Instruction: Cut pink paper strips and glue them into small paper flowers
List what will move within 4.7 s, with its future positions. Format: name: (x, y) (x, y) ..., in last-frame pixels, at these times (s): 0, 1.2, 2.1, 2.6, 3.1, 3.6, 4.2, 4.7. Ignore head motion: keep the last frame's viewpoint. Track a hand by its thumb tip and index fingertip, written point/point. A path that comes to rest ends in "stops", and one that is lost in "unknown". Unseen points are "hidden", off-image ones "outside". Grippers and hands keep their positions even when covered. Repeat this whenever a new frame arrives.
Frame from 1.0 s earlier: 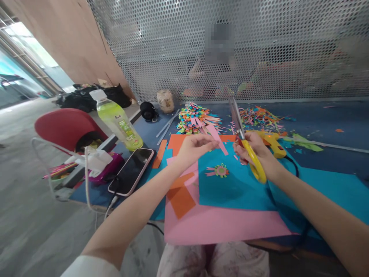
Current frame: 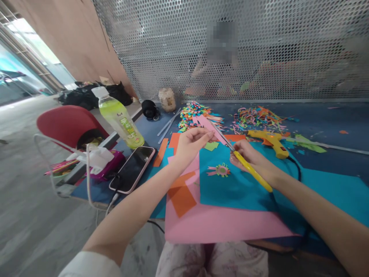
yellow-handled scissors: (235, 152) (236, 153) (235, 152) (236, 153) (236, 152) (236, 152) (235, 153) (245, 141)
pink paper strip: (212, 131) (213, 132) (213, 132) (214, 133) (216, 134) (219, 137) (221, 141) (223, 146)
left hand: (216, 132)/(214, 137) (218, 133)/(213, 139) (214, 132)/(212, 138) (215, 132)/(213, 138) (217, 134)/(215, 141) (220, 137)/(218, 143) (222, 140)/(221, 146) (224, 147)/(220, 150)
right hand: (227, 160)/(233, 154) (228, 160)/(239, 155) (228, 161)/(236, 155) (228, 160)/(239, 155) (229, 160)/(239, 155) (230, 159)/(239, 154) (227, 160)/(238, 155) (235, 146)/(243, 143)

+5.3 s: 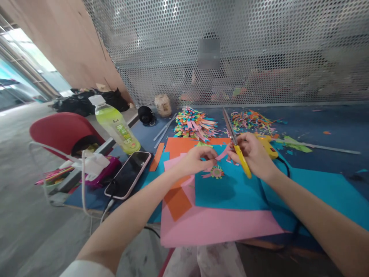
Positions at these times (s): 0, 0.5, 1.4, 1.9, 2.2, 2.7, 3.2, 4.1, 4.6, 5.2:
yellow-handled scissors: (237, 147) (231, 153) (231, 152) (229, 154) stops
pink paper strip: (222, 155) (215, 150) (202, 131) (194, 124) (197, 126) (198, 127) (198, 127) (198, 128) stops
left hand: (214, 163)/(216, 163) (210, 143)/(209, 135) (207, 136)/(205, 140) (197, 130)/(199, 132) (199, 131)/(201, 134) (201, 132)/(202, 135) stops
right hand: (225, 154)/(238, 143) (222, 159)/(233, 149) (221, 158)/(230, 151) (221, 161)/(230, 153) stops

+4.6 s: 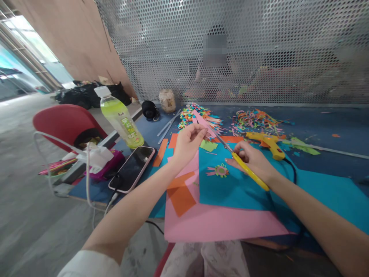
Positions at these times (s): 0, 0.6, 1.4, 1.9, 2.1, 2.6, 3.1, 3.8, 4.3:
pink paper strip: (205, 125) (207, 127) (208, 127) (210, 129) (210, 129) (210, 130) (212, 132) (212, 132) (215, 136)
left hand: (208, 129)/(207, 133) (209, 131)/(209, 135) (210, 130)/(208, 135) (215, 132)/(210, 138) (215, 132)/(210, 138) (212, 130)/(208, 135) (215, 132)/(210, 139) (212, 129)/(208, 134) (215, 131)/(211, 139)

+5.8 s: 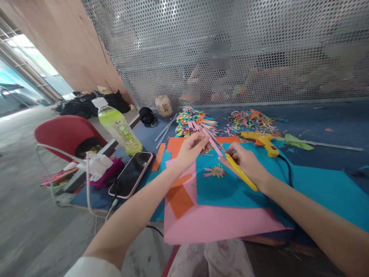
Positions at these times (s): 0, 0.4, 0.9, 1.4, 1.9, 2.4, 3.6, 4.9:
yellow-handled scissors: (228, 155) (233, 148) (233, 149) (230, 153) (228, 155) (228, 155) (234, 148) (236, 144)
pink paper strip: (212, 142) (213, 144) (204, 141) (201, 126) (208, 129) (212, 131) (220, 153) (220, 153)
left hand: (212, 138)/(209, 143) (211, 141)/(207, 144) (203, 136)/(203, 132) (198, 131)/(196, 119) (202, 134)/(198, 123) (206, 137)/(200, 126) (213, 157)/(215, 145) (200, 152)/(210, 136)
right hand: (219, 159)/(231, 157) (226, 150)/(234, 150) (225, 153)/(235, 149) (226, 158)/(234, 152) (222, 160)/(231, 155) (222, 161)/(231, 155) (225, 152)/(238, 150) (235, 146)/(243, 144)

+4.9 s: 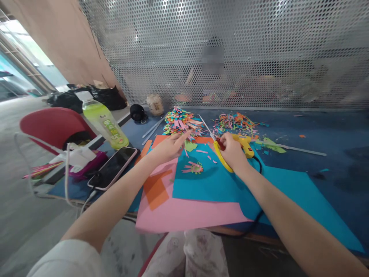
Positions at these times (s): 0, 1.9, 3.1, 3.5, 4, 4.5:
yellow-handled scissors: (216, 144) (237, 130) (224, 138) (217, 144) (217, 146) (215, 149)
pink paper strip: (202, 152) (202, 152) (202, 152) (204, 152) (199, 155) (193, 158)
light green paper scrap: (191, 146) hidden (183, 154) hidden hidden hidden
left hand: (182, 150)/(193, 134) (208, 142)/(202, 141) (186, 154)/(185, 153) (196, 156)/(204, 148) (191, 155)/(198, 149) (190, 154)/(196, 150)
right hand: (214, 145)/(221, 143) (229, 130)/(240, 133) (221, 138)/(229, 137) (217, 143)/(224, 143) (216, 147)/(223, 145) (216, 151)/(223, 147)

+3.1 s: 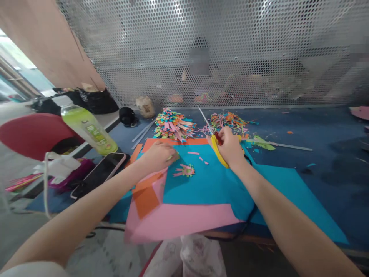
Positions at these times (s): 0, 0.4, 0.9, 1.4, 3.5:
yellow-handled scissors: (214, 138) (208, 144) (209, 147) (207, 150) (210, 142)
pink paper strip: (194, 153) (196, 153) (190, 157) (184, 160) (184, 160)
small pink paper sheet: (149, 176) (149, 176) (149, 176) (149, 176) (150, 145)
light green paper scrap: (175, 157) hidden hidden hidden (165, 151)
left hand: (177, 157)/(177, 155) (188, 157)/(196, 149) (183, 157)/(190, 151) (182, 156)/(187, 152) (155, 139)/(154, 142)
right hand: (211, 138)/(219, 138) (208, 144)/(215, 143) (207, 147)/(215, 145) (208, 151)/(214, 147) (197, 145)/(201, 143)

